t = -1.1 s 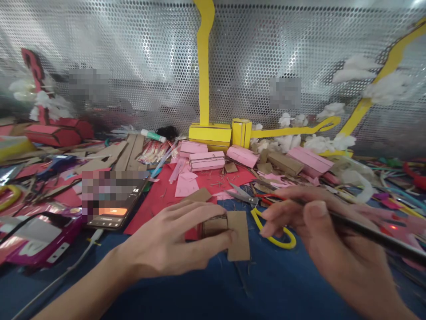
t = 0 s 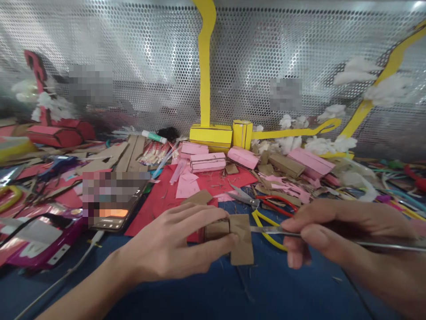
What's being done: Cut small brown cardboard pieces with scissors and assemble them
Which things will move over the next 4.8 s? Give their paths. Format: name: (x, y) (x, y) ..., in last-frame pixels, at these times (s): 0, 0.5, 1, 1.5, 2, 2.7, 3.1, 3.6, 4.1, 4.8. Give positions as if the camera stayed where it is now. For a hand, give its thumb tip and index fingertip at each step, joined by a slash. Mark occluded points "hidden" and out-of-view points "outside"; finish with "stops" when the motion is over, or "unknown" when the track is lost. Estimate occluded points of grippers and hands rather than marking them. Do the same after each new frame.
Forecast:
silver craft knife: (336, 239) (324, 228) (320, 219) (315, 213) (305, 202) (310, 203) (304, 204) (296, 199) (291, 191) (297, 188)
left hand: (211, 244)/(233, 243) (214, 242)/(229, 243) (214, 241)/(231, 240) (211, 240)/(228, 241) (209, 240)/(227, 241) (206, 238)/(228, 234) (207, 238)/(226, 236) (207, 240)/(226, 238) stops
right hand: (289, 226)/(283, 239) (269, 214)/(277, 236) (271, 208)/(279, 228) (267, 210)/(277, 229) (263, 202)/(271, 218) (266, 198)/(275, 217) (262, 203)/(273, 218) (255, 206)/(267, 221) (253, 202)/(265, 212) (257, 205)/(270, 212)

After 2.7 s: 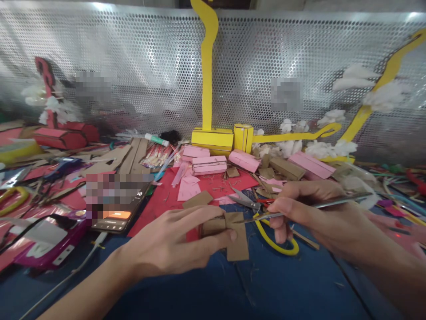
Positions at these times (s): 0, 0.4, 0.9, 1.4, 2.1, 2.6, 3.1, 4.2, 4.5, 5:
silver craft knife: (310, 207) (304, 208) (296, 203) (291, 195) (297, 192) (318, 171) (273, 230) (290, 218) (285, 231) (285, 231)
small brown cardboard box: (212, 227) (213, 228) (213, 229) (214, 230) (213, 229) (208, 226) (206, 215) (230, 210) (223, 215) (221, 214)
flat brown cardboard rectangle: (237, 236) (237, 239) (237, 239) (238, 240) (237, 240) (237, 241) hidden (260, 222) (248, 230) (245, 222)
left hand: (209, 240)/(229, 236) (210, 241)/(228, 239) (210, 243)/(228, 240) (211, 240)/(228, 242) (212, 240)/(228, 242) (208, 241)/(223, 237) (205, 230)/(223, 224) (227, 223)/(244, 220) (217, 225)/(237, 223) (220, 225)/(228, 218)
right hand: (267, 202)/(276, 220) (263, 207)/(274, 222) (256, 210)/(268, 224) (255, 205)/(266, 215) (258, 208)/(271, 216) (278, 183)/(288, 198) (253, 219)/(240, 220) (265, 225)/(251, 215) (254, 226)/(254, 229) (255, 229)/(259, 226)

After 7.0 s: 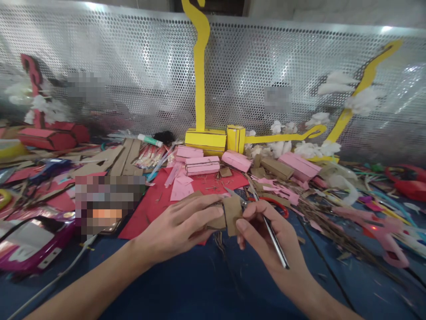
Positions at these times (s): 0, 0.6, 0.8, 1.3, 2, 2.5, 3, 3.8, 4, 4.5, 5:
silver craft knife: (267, 224) (267, 227) (266, 227) (267, 224) (305, 242) (266, 243) (316, 216) (310, 214) (305, 211) (315, 221) (309, 216)
small brown cardboard box: (213, 216) (212, 215) (212, 214) (210, 212) (204, 215) (211, 226) (212, 227) (216, 231) (216, 233) stops
flat brown cardboard rectangle: (233, 216) (232, 217) (232, 217) (231, 215) (226, 206) (233, 223) (236, 234) (239, 239) (239, 241) stops
left hand: (211, 226)/(218, 213) (207, 225)/(224, 218) (207, 226)/(223, 219) (206, 221)/(221, 215) (203, 220)/(214, 203) (208, 236)/(225, 220) (207, 238)/(227, 230) (208, 243)/(228, 241) (210, 249)/(229, 240) (217, 251)/(226, 242) (216, 254)/(226, 245)
right hand: (239, 222)/(245, 221) (238, 223)/(243, 223) (237, 224)/(242, 223) (247, 215)/(244, 215) (276, 226)/(257, 203) (241, 249)/(234, 237) (308, 204)/(283, 189) (280, 215)/(276, 216) (273, 209)/(270, 217) (264, 218)/(266, 228) (266, 213)/(268, 227)

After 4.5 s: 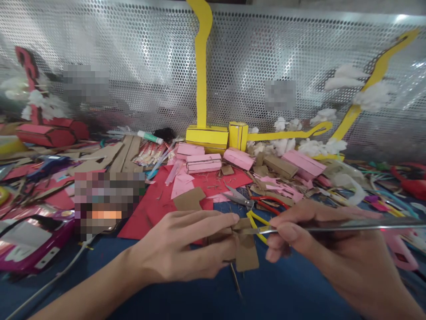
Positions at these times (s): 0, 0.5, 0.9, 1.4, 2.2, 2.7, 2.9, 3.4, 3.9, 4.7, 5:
silver craft knife: (329, 226) (322, 220) (316, 213) (302, 210) (314, 216) (319, 214) (316, 214) (310, 216) (315, 220) (280, 241) (282, 239)
left hand: (220, 253)/(230, 244) (219, 256)/(230, 247) (220, 254)/(231, 248) (216, 252)/(231, 247) (219, 254)/(232, 248) (218, 252)/(231, 247) (219, 254)/(230, 248) (219, 255)/(230, 248) (219, 252)/(230, 247) (217, 248)/(231, 242) (216, 246)/(232, 240)
right hand: (272, 221)/(273, 231) (274, 215)/(276, 229) (276, 211)/(276, 222) (272, 212)/(270, 222) (271, 215)/(270, 224) (273, 212)/(274, 224) (272, 215)/(270, 226) (270, 215)/(268, 225) (268, 215)/(266, 229) (244, 229)/(257, 253) (247, 226)/(263, 252)

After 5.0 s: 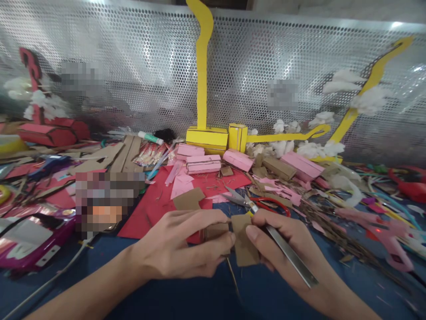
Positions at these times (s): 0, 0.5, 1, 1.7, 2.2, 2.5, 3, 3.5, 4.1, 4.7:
silver craft knife: (278, 238) (276, 242) (275, 246) (306, 218) (331, 226) (310, 224) (313, 223) (322, 216) (323, 211) (274, 243)
small brown cardboard box: (216, 232) (216, 232) (215, 229) (217, 231) (215, 230) (215, 232) (214, 234) (215, 235) (209, 227) (210, 217)
flat brown cardboard rectangle: (245, 240) (241, 242) (240, 241) (242, 243) (240, 242) (240, 244) (238, 244) (237, 244) (234, 236) (232, 224)
left hand: (215, 245)/(230, 240) (216, 245)/(229, 242) (218, 251)/(230, 239) (217, 245)/(231, 238) (217, 243)/(231, 239) (217, 247)/(230, 243) (222, 245)/(229, 245) (223, 242)/(226, 246) (215, 241)/(226, 231) (217, 235)/(226, 220)
right hand: (245, 226)/(260, 252) (241, 227)/(257, 253) (241, 228)/(250, 253) (324, 191)/(264, 182) (270, 217)/(282, 230) (258, 216)/(275, 233) (249, 225)/(268, 238) (255, 215)/(281, 232) (270, 197)/(268, 200) (239, 226)/(246, 244)

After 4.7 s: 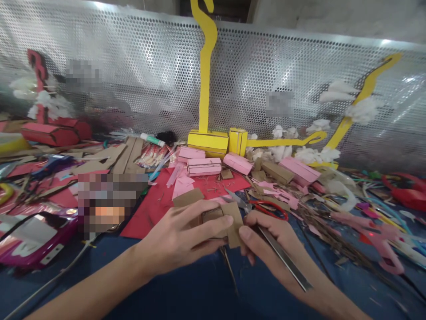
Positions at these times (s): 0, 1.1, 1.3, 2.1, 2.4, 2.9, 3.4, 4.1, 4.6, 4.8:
silver craft knife: (273, 244) hidden hidden (325, 255) (323, 276) (273, 248) (276, 252) (274, 252) (365, 253) (319, 248)
small brown cardboard box: (212, 218) (211, 217) (210, 216) (211, 218) (210, 218) (213, 231) (215, 233) (215, 232) (213, 227) (214, 227)
flat brown cardboard rectangle: (234, 225) (233, 223) (232, 222) (233, 227) (233, 228) (237, 241) (239, 243) (238, 244) (237, 239) (237, 240)
left hand: (219, 236)/(228, 221) (217, 235)/(227, 220) (216, 234)/(226, 218) (216, 236)/(227, 223) (214, 236)/(226, 220) (219, 254)/(229, 236) (220, 257)/(229, 241) (220, 256)/(227, 242) (217, 252)/(229, 234) (218, 254)/(231, 234)

